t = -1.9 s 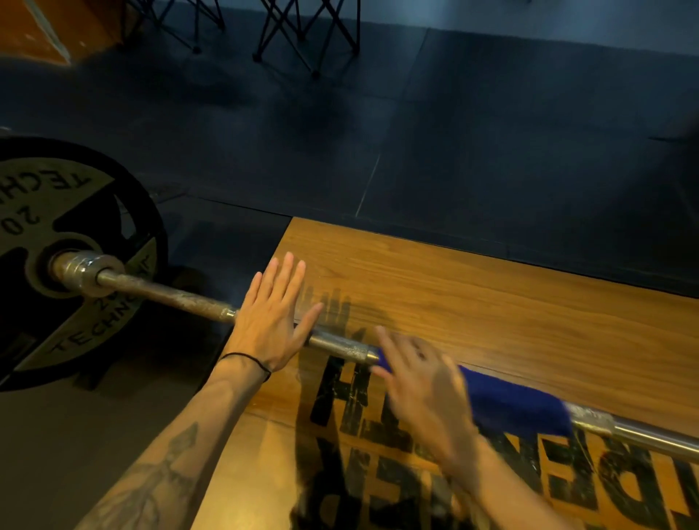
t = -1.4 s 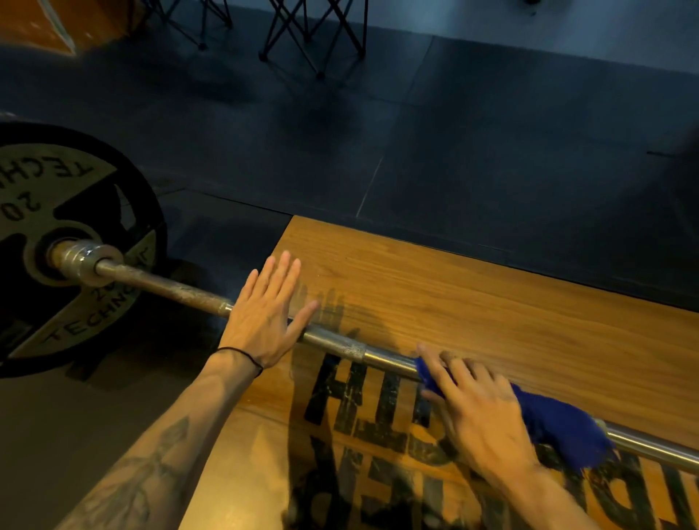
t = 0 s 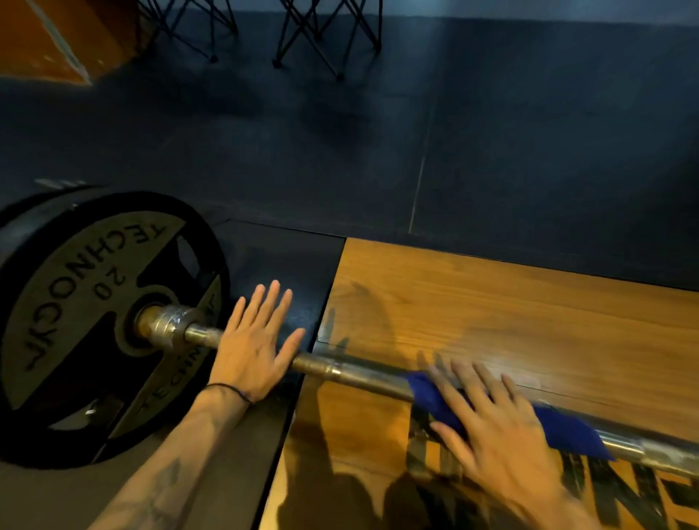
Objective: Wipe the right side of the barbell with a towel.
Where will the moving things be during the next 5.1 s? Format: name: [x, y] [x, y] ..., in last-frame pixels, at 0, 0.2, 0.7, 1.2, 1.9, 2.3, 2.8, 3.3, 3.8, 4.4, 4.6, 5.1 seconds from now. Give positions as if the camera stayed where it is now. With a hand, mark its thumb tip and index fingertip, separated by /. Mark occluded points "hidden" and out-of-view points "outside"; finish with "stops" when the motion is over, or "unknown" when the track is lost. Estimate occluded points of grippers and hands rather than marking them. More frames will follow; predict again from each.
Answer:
blue towel: [540, 424] [504, 422] [462, 401] [350, 372] [337, 370] [405, 393] [327, 363] [292, 360] [360, 382] [361, 379] [283, 361] [361, 385]
left hand: [300, 328]/[287, 292] [303, 325]/[287, 289] [298, 329]/[293, 288] [255, 314]/[251, 283] [250, 311]/[247, 283] [226, 309]/[218, 269] [209, 302]/[196, 263] [207, 298]/[193, 259] [194, 312]/[182, 269] [182, 336]/[171, 290] [179, 334]/[169, 288] [178, 339]/[165, 290]
right hand: [433, 416]/[437, 368] [378, 385]/[393, 353] [367, 398]/[376, 350] [255, 377]/[263, 319] [254, 378]/[261, 324] [322, 406]/[325, 345] [297, 392]/[275, 324] [211, 367]/[211, 317] [273, 388]/[273, 325] [293, 394]/[286, 333] [201, 357]/[205, 302] [277, 387]/[271, 323]

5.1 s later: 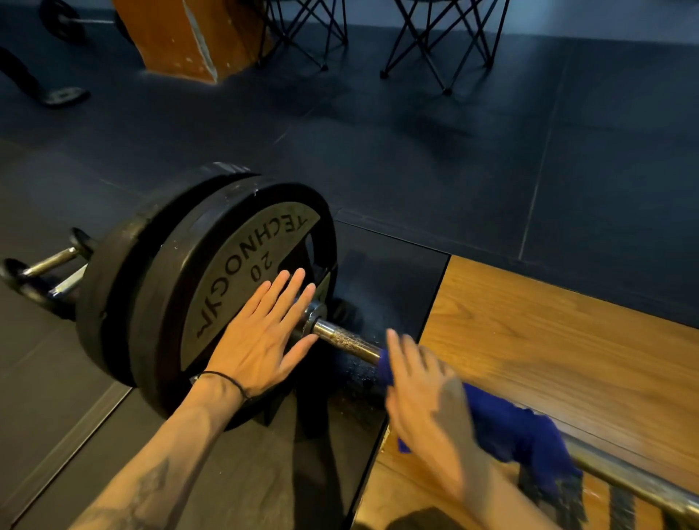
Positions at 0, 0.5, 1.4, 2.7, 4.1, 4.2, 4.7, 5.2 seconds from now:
blue towel: [494, 424] [494, 416] [523, 436] [533, 434] [633, 482] [634, 485] [626, 477] [508, 425]
left hand: [311, 332]/[305, 282] [314, 327]/[306, 279] [307, 338]/[300, 286] [308, 348]/[300, 300] [428, 396]/[416, 336] [432, 403]/[422, 342] [414, 395]/[402, 334] [383, 387]/[370, 328]
right hand: [392, 402]/[396, 333] [435, 432]/[430, 354] [414, 426]/[423, 350] [443, 464]/[445, 373] [543, 503]/[557, 424] [471, 462]/[511, 399] [529, 489]/[549, 425] [462, 455]/[469, 380]

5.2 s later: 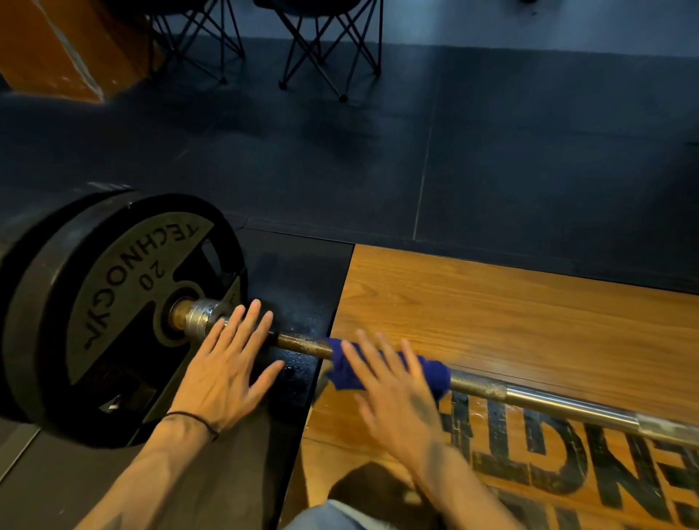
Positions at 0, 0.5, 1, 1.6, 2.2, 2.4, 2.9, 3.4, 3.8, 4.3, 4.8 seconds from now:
blue towel: [389, 369] [393, 373] [454, 392] [520, 406] [558, 415] [501, 396] [579, 415] [680, 440] [589, 418] [658, 429] outside
left hand: [279, 361]/[265, 314] [310, 363]/[297, 319] [325, 357]/[312, 314] [351, 367]/[339, 324] [403, 368]/[391, 319] [415, 384]/[409, 333] [485, 400]/[475, 345] [492, 393]/[480, 339] [508, 390]/[486, 337] [529, 388]/[506, 335] [530, 386]/[504, 337]
right hand: [359, 404]/[354, 340] [319, 400]/[320, 329] [353, 421]/[380, 342] [401, 431]/[440, 353] [442, 433]/[484, 359] [435, 433]/[437, 354] [466, 436]/[506, 365] [580, 461]/[627, 384] [572, 430]/[599, 374] [554, 429]/[574, 379] [615, 413]/[633, 386]

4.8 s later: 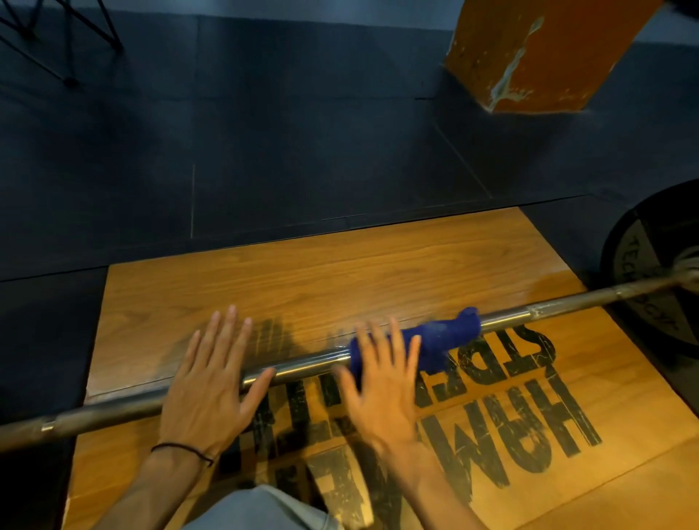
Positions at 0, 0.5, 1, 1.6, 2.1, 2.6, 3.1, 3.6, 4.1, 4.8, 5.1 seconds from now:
blue towel: [422, 341] [437, 337] [440, 336] [487, 327] [469, 337] [442, 345] [529, 318] [556, 311] [516, 330] [539, 319] [582, 299]
left hand: [266, 366]/[244, 323] [297, 342]/[282, 299] [299, 343]/[281, 301] [298, 344]/[283, 304] [381, 337]/[363, 298] [381, 337]/[361, 298] [395, 330]/[379, 296] [455, 320]/[438, 295] [453, 329]/[429, 299] [470, 341]/[464, 294] [467, 340]/[458, 300]
right hand: [337, 356]/[358, 323] [388, 334]/[389, 336] [405, 330]/[410, 333] [442, 323]/[446, 319] [456, 323]/[464, 320] [421, 336]/[430, 327] [469, 314]/[473, 318] [539, 296]/[535, 302] [514, 310]/[512, 311] [542, 296]/[537, 304] [564, 284]/[556, 295]

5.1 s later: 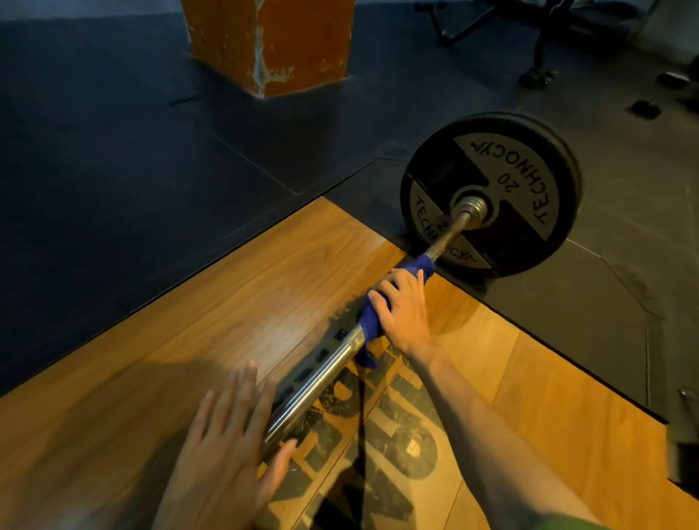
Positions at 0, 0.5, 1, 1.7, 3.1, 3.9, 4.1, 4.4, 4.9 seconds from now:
blue towel: [393, 295] [382, 312] [382, 314] [382, 314] [397, 288] [407, 281] [420, 284] [445, 244] [447, 234]
left hand: [291, 438]/[270, 378] [285, 451]/[259, 391] [284, 434]/[256, 386] [286, 433]/[260, 386] [377, 308]/[342, 273] [404, 289]/[361, 253] [403, 293]/[361, 264] [399, 293]/[361, 272] [404, 296]/[367, 276]
right hand: [372, 290]/[372, 299] [353, 316]/[352, 325] [355, 316]/[353, 324] [354, 316]/[354, 324] [377, 295]/[373, 294] [378, 321]/[364, 299] [418, 266]/[406, 256] [419, 260]/[409, 261] [443, 231]/[433, 231]

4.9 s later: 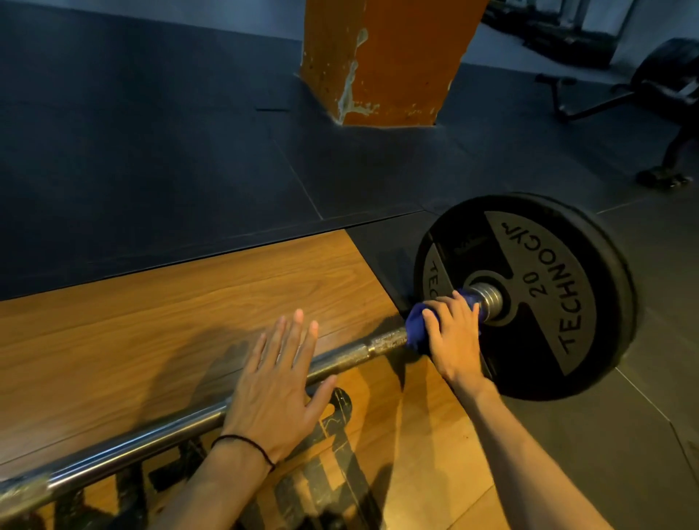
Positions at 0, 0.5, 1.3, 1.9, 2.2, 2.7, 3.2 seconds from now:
blue towel: [437, 317] [412, 351] [413, 332] [346, 373] [412, 336] [382, 347] [381, 353]
left hand: [330, 373]/[307, 330] [334, 359]/[310, 313] [305, 371]/[282, 313] [292, 373]/[270, 312] [282, 380]/[261, 318] [296, 378]/[275, 319] [303, 365]/[291, 306]
right hand: [430, 312]/[425, 307] [418, 319]/[417, 307] [397, 330]/[395, 323] [348, 355]/[351, 336] [362, 336]/[363, 333] [372, 336]/[365, 330] [341, 348]/[350, 334]

